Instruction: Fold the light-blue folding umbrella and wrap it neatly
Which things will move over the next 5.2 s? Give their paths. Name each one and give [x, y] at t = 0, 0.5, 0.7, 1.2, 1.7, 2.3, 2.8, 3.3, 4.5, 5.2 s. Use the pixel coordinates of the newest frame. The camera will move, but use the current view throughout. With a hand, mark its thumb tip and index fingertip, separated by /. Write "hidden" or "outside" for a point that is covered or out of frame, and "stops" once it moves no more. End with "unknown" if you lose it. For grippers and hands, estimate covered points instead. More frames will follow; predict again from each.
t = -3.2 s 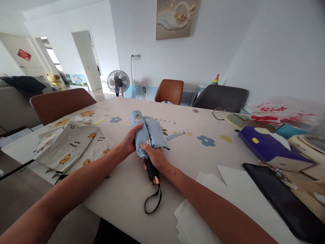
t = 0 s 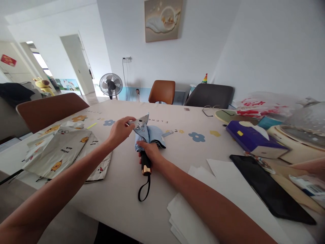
left hand: [133, 125]/[137, 119] [137, 122]/[143, 123] [141, 118]/[141, 118] [129, 133]/[134, 127] [139, 124]/[137, 124] [133, 126]/[134, 126] [131, 128]/[131, 124] unknown
right hand: [138, 142]/[140, 146] [137, 143]/[140, 148] [137, 143]/[140, 148] [136, 143]/[140, 145] [139, 137]/[140, 143] [143, 136]/[142, 144] [139, 145]/[140, 149] [137, 148]/[137, 149] [134, 145]/[131, 142] [134, 145]/[134, 143]

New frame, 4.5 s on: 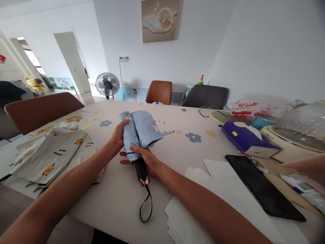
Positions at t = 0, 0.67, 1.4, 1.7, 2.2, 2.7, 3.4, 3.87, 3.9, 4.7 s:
left hand: [130, 120]/[135, 122] [130, 121]/[134, 123] [132, 125]/[130, 125] [130, 126]/[130, 124] [144, 126]/[147, 124] [158, 135]/[161, 135] [130, 127]/[133, 124] [124, 134]/[125, 133] [124, 134]/[125, 133] [125, 137]/[123, 137]
right hand: [131, 147]/[128, 144] [130, 147]/[130, 144] [134, 143]/[134, 146] [134, 143]/[134, 148] [134, 142]/[133, 147] [135, 143]/[135, 146] [135, 142]/[133, 147] [134, 142]/[133, 146] [134, 142]/[133, 146] [144, 133]/[136, 141]

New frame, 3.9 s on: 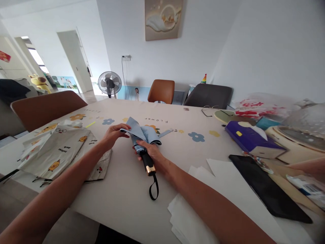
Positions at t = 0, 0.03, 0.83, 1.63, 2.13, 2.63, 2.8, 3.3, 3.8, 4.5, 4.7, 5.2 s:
light-blue folding umbrella: [142, 139] [142, 139] [141, 138] [144, 138] [144, 139] [140, 138] [139, 138] [140, 139] [149, 134] [150, 133] [150, 131] [146, 131]
left hand: [128, 132]/[128, 132] [128, 132]/[128, 132] [128, 135]/[127, 135] [131, 127]/[135, 122] [142, 121]/[139, 123] [137, 119]/[140, 122] [136, 118]/[140, 121] [136, 120]/[140, 123] [147, 125]/[150, 130] [149, 129]/[153, 137] [148, 130]/[152, 138] [147, 130]/[150, 132]
right hand: [138, 141]/[137, 144] [138, 141]/[137, 144] [147, 131]/[139, 140] [139, 141]/[140, 143] [137, 144]/[138, 145] [135, 144]/[136, 145] [135, 143]/[135, 142] [135, 144]/[134, 146] [143, 137]/[143, 140] [144, 136]/[144, 138] [145, 134]/[144, 138] [148, 132]/[149, 130]

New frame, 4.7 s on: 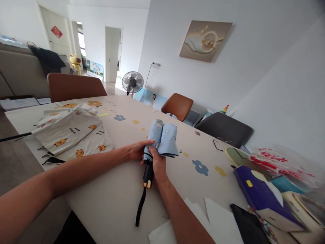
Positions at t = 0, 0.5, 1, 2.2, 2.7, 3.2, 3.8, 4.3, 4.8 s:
light-blue folding umbrella: [156, 144] [152, 141] [152, 140] [153, 146] [153, 154] [156, 179] [156, 188] [164, 185] [169, 186]
left hand: [155, 141]/[155, 151] [154, 141]/[156, 144] [153, 140]/[153, 142] [150, 140]/[151, 142] unknown
right hand: [151, 145]/[149, 148] [154, 144]/[156, 141] [174, 144]/[171, 140] [156, 142]/[157, 136] [156, 147]/[152, 139] [158, 165]/[159, 163] [157, 174]/[168, 180] [169, 174]/[180, 180] [172, 179]/[180, 179]

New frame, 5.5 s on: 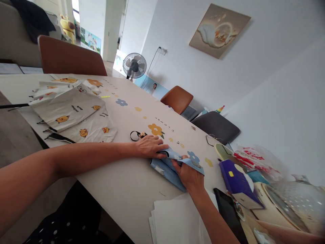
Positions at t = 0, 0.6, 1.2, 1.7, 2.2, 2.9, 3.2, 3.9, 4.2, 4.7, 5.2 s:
light-blue folding umbrella: [170, 163] [170, 161] [168, 160] [168, 160] [168, 160] [168, 161] [169, 160] [171, 159] [171, 158] [166, 161] [163, 162]
left hand: [165, 157]/[168, 147] [164, 147]/[158, 150] [165, 146]/[159, 149] [162, 144]/[162, 143] [166, 155]/[168, 148] [159, 151]/[168, 149] [162, 148]/[174, 146] [163, 148]/[176, 144] [162, 160]/[172, 146] [152, 159]/[161, 151] [156, 165]/[170, 148]
right hand: [172, 158]/[180, 160] [174, 156]/[179, 154] [174, 151]/[174, 148] [169, 147]/[170, 156] [169, 149]/[170, 158] [170, 154]/[173, 158] [169, 158]/[170, 160] [170, 166]/[173, 161] [180, 166]/[182, 161] [168, 169]/[169, 158] [165, 168]/[164, 155]

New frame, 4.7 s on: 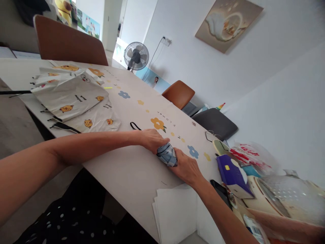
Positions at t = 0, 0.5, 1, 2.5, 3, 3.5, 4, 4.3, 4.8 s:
left hand: [156, 152]/[164, 145] [160, 157]/[173, 141] [159, 159]/[176, 139] [163, 152]/[164, 142] [170, 150]/[171, 146] [165, 151]/[178, 145] [158, 157]/[168, 146] [157, 156]/[164, 151] [163, 152]/[166, 149]
right hand: [170, 162]/[171, 152] [168, 160]/[167, 148] [167, 160]/[169, 153] [174, 154]/[171, 145] [171, 155]/[171, 151] [172, 156]/[169, 156] [168, 155]/[165, 145] [171, 156]/[168, 143] [174, 172]/[179, 162]

